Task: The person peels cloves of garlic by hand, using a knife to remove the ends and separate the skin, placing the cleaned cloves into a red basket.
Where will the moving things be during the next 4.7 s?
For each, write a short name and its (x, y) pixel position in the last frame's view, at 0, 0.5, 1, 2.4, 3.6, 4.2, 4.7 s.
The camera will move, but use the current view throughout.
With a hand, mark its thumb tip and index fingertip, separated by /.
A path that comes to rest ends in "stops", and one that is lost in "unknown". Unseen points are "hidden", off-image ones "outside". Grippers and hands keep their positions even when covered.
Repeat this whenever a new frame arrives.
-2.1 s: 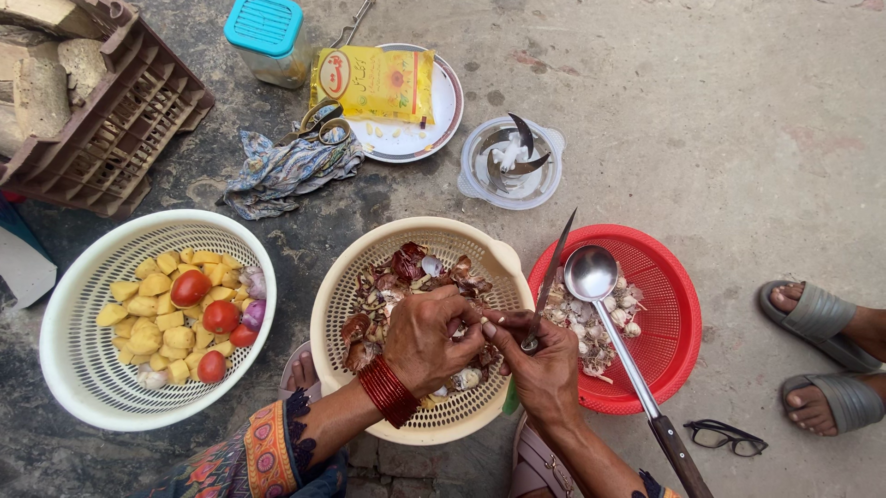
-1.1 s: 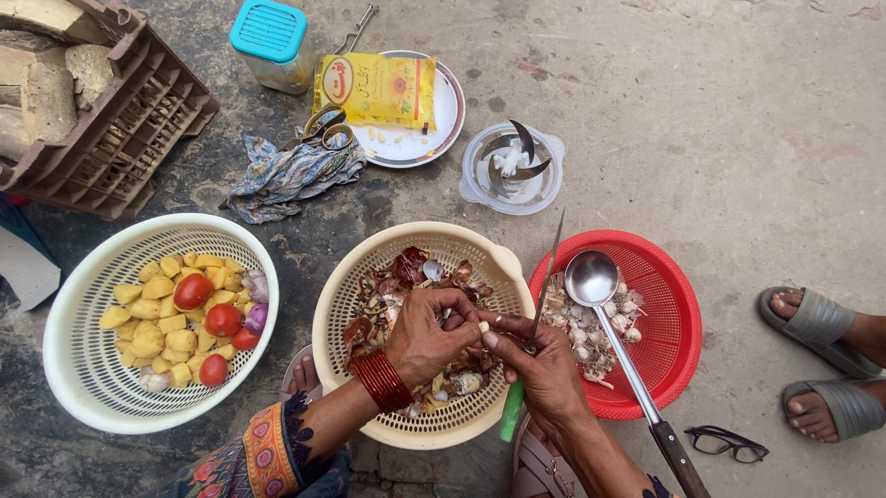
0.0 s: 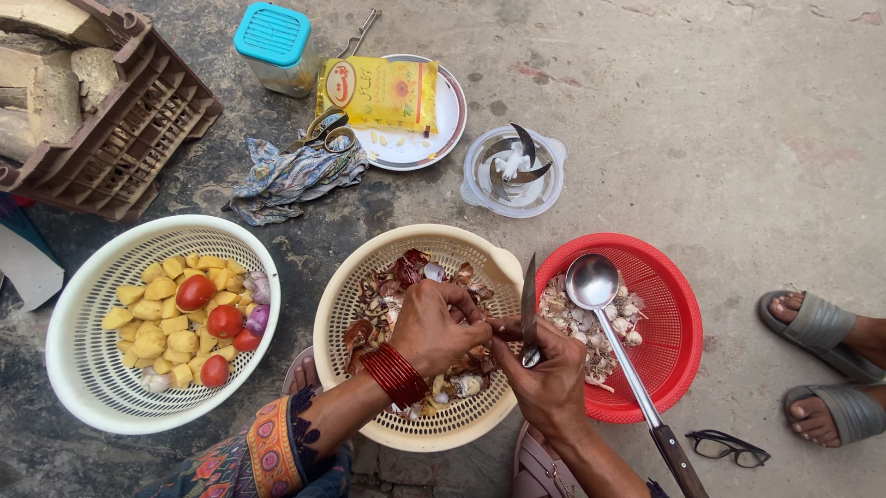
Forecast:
green-handled knife: (530, 336) (546, 332) (545, 326) (483, 300) (476, 302) (484, 311) (476, 312)
small garlic clove: (490, 331) (497, 320) (496, 324) (463, 320) (472, 336) (478, 339) (476, 344)
left hand: (482, 327)/(473, 328) (452, 323)/(429, 345) (493, 330)/(493, 317) (439, 284)/(472, 302) (471, 337)/(476, 330) (479, 341)/(486, 335) (479, 343)/(482, 338)
right hand: (493, 340)/(490, 325) (506, 331)/(499, 312) (503, 328)/(502, 318) (473, 326)/(473, 323) (486, 326)/(474, 324) (494, 326)/(479, 345) (489, 329)/(469, 353)

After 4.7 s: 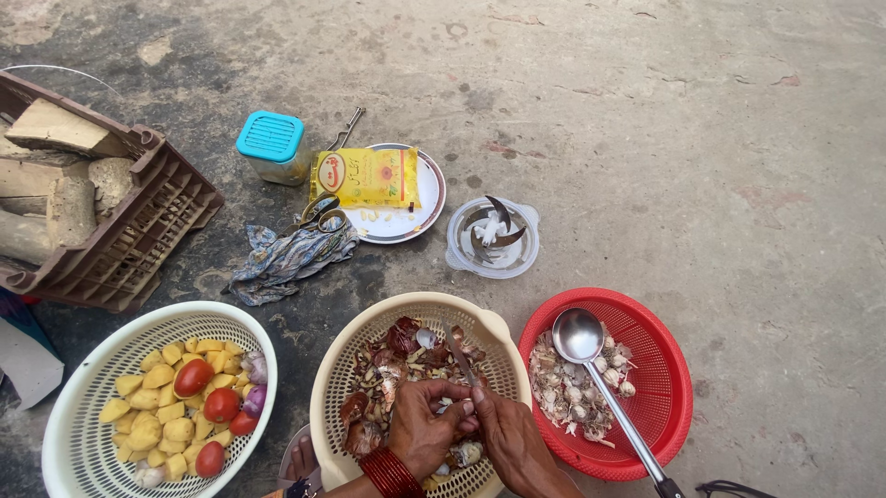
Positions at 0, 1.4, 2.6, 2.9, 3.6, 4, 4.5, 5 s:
green-handled knife: (467, 371) (520, 378) (526, 382) (516, 393) (519, 397) (519, 397) (531, 400) (509, 439)
small garlic clove: (469, 403) (475, 382) (477, 392) (477, 390) (479, 388) (473, 388) (467, 388) (464, 384)
left hand: (472, 401)/(474, 397) (462, 393)/(462, 395) (466, 392)/(463, 395) (467, 390)/(461, 397) (437, 379)/(441, 397) (452, 397)/(453, 390) (461, 388)/(467, 379) (458, 390)/(463, 374)
right hand: (479, 386)/(463, 413) (482, 389)/(476, 379) (483, 399)/(480, 388) (485, 397)/(478, 384) (486, 396)/(474, 380) (483, 399)/(480, 386) (493, 385)/(489, 381) (481, 388)/(473, 389)

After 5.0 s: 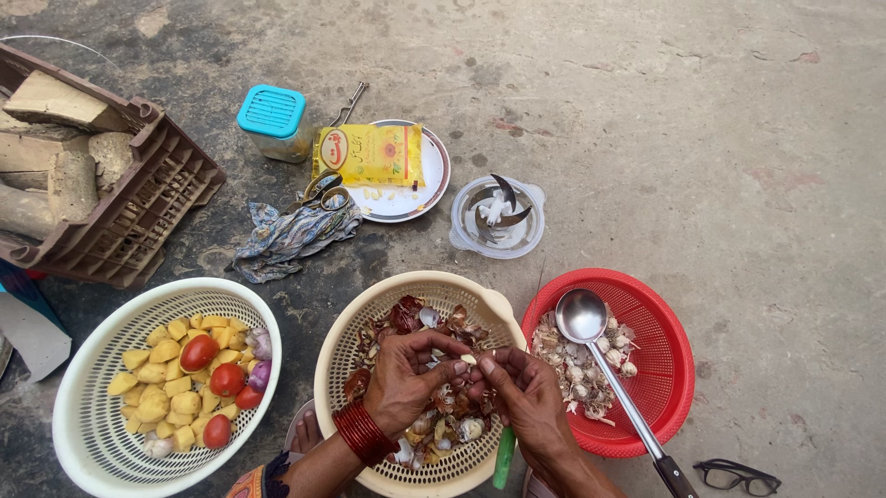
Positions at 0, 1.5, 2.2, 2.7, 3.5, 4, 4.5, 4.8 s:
green-handled knife: (512, 415) (483, 392) (487, 382) (477, 356) (494, 330) (480, 346) (471, 341) (466, 342)
small garlic clove: (468, 360) (466, 376) (454, 336) hidden hidden hidden hidden hidden
small garlic clove: hidden hidden hidden hidden hidden (447, 355) (467, 358) (464, 367)
left hand: (462, 366)/(467, 350) (461, 385)/(468, 369) (440, 329)/(445, 323) (366, 204)/(372, 196) (448, 351)/(441, 346) (443, 360)/(454, 348) (462, 361)/(468, 356) (462, 365)/(467, 363)
right hand: (485, 364)/(477, 365) (471, 395)/(488, 387) (469, 384)/(484, 380) (479, 396)/(485, 396) (490, 365)/(491, 353) (497, 358)/(498, 369) (481, 361)/(492, 371) (472, 363)/(483, 370)

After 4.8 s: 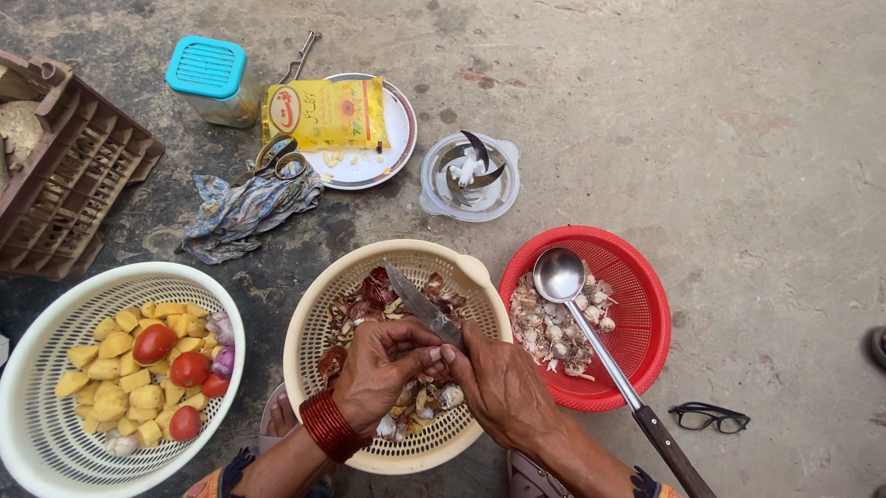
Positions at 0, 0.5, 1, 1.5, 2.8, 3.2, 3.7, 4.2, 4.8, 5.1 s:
green-handled knife: (443, 326) (437, 334) (416, 368) (494, 338) (494, 344) (517, 329) (513, 332) (516, 334) (495, 338) (505, 337)
small garlic clove: (442, 353) (439, 356) (434, 337) (451, 354) (461, 358) (461, 347) (461, 346) (467, 338) (458, 350) (464, 352)
left hand: (439, 352)/(444, 349) (431, 354)/(444, 350) (423, 344)/(430, 333) (443, 355)/(442, 354) (449, 356)/(437, 364) (459, 350)/(447, 357) (458, 353)/(443, 355) (447, 349)/(427, 356) (448, 352)/(444, 355) (451, 353)/(440, 357)
right hand: (450, 349)/(462, 355) (449, 352)/(461, 369) (439, 385)/(451, 387) (457, 362)/(454, 348) (463, 367)/(457, 348) (470, 355)/(466, 340) (470, 354)/(464, 339) (475, 347)/(470, 334) (467, 362)/(460, 347) (466, 359)/(461, 337)

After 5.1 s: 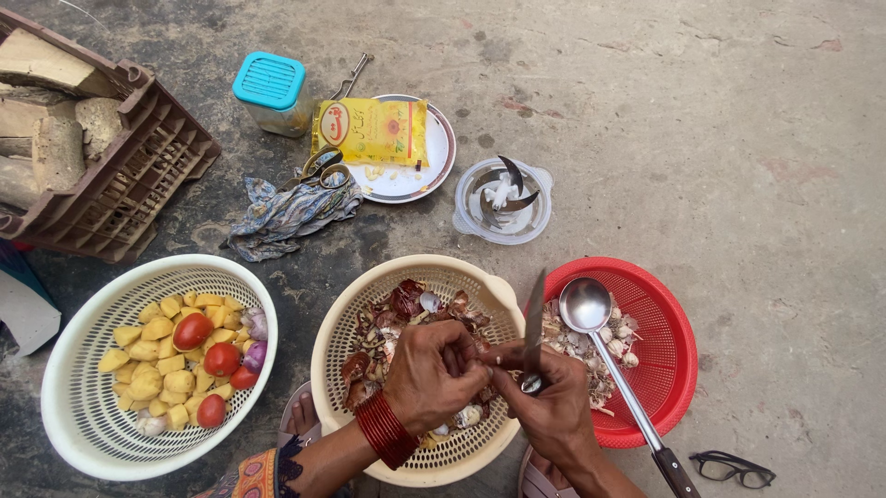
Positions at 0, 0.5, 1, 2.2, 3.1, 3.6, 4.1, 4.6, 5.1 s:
green-handled knife: (532, 354) (532, 360) (542, 353) (554, 332) (639, 317) (602, 296) (617, 296) (598, 296) (673, 326)
cream basket of peels: (421, 369) (421, 369) (421, 369) (435, 378) (466, 332) (463, 349) stops
left hand: (478, 365)/(466, 368) (411, 389)/(456, 344) (420, 258)/(426, 257) (402, 355)/(402, 324) (393, 307)/(383, 259) (440, 349)/(443, 331) (437, 315)/(440, 300) (444, 326)/(446, 313) (460, 341)/(463, 315)
right hand: (492, 373)/(488, 351) (491, 370)/(492, 355) (511, 360)/(514, 358) (548, 346)/(555, 323) (617, 334)/(631, 332) (588, 310)/(605, 292) (601, 311)/(608, 297) (589, 312)/(600, 298) (643, 314)/(638, 323)

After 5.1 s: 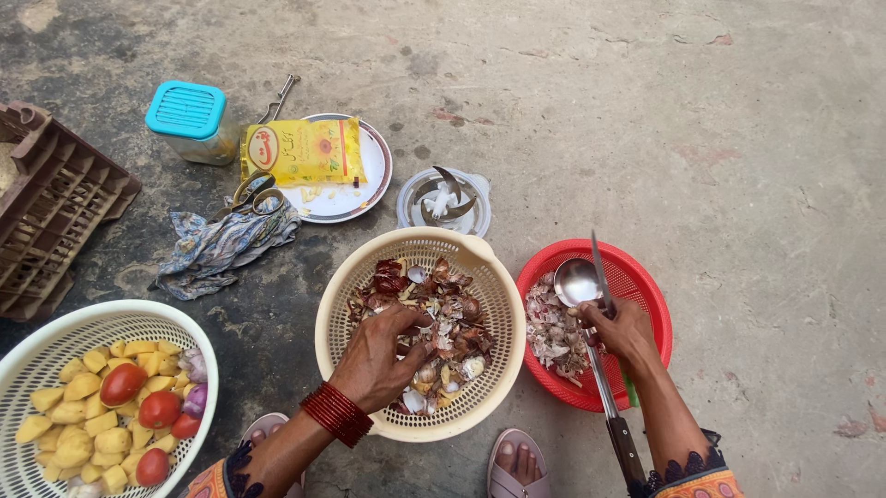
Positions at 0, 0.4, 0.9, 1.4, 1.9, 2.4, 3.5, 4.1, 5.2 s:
green-handled knife: (611, 311) (503, 343) (466, 333) (471, 351) (456, 350) (459, 367) (454, 358) (457, 361) (461, 350)
piece of ginger: hidden (464, 328) (432, 345) (444, 357) (443, 351) (441, 350) (439, 347) (437, 345) (435, 334)
left hand: (423, 348)/(424, 324) (457, 353)/(461, 311) (420, 338)/(437, 329) (427, 344)/(447, 338) (427, 345)/(445, 334) (426, 344)/(445, 337) (430, 345)/(446, 336) (426, 341)/(442, 333) (420, 331)/(437, 321)
right hand: (584, 304)/(582, 314) (479, 326)/(470, 328) (435, 366)/(475, 344) (431, 375)/(466, 357) (435, 376)/(469, 357) (439, 377)/(472, 361) (434, 374)/(465, 357) (434, 370)/(467, 359) (440, 361)/(473, 348)

